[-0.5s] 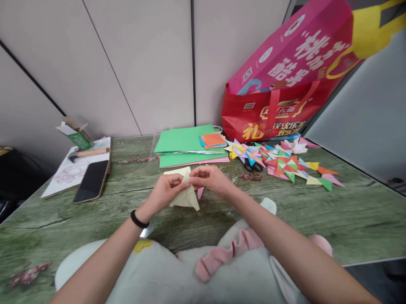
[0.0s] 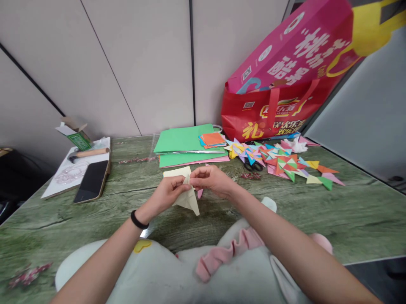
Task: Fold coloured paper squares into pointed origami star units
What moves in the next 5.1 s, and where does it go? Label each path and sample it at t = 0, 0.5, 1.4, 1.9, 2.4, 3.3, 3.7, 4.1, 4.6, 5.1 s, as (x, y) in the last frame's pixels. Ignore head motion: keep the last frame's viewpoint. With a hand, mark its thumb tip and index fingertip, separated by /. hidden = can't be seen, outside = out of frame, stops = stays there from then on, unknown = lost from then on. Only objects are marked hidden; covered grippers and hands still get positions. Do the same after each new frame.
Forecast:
left hand: (191, 186)/(184, 194) (195, 188)/(182, 196) (186, 180)/(187, 175) (182, 175)/(186, 174) (186, 177)/(182, 177) (186, 178)/(182, 174) (189, 181)/(186, 188) (195, 191)/(180, 200) (188, 180)/(185, 189) (189, 185)/(187, 185)
right hand: (189, 182)/(191, 181) (188, 178)/(191, 181) (191, 178)/(190, 175) (188, 190)/(186, 174) (190, 187)/(188, 175) (187, 184)/(190, 176) (186, 185)/(190, 180) (188, 178)/(193, 181) (188, 179)/(186, 179) (190, 183)/(189, 181)

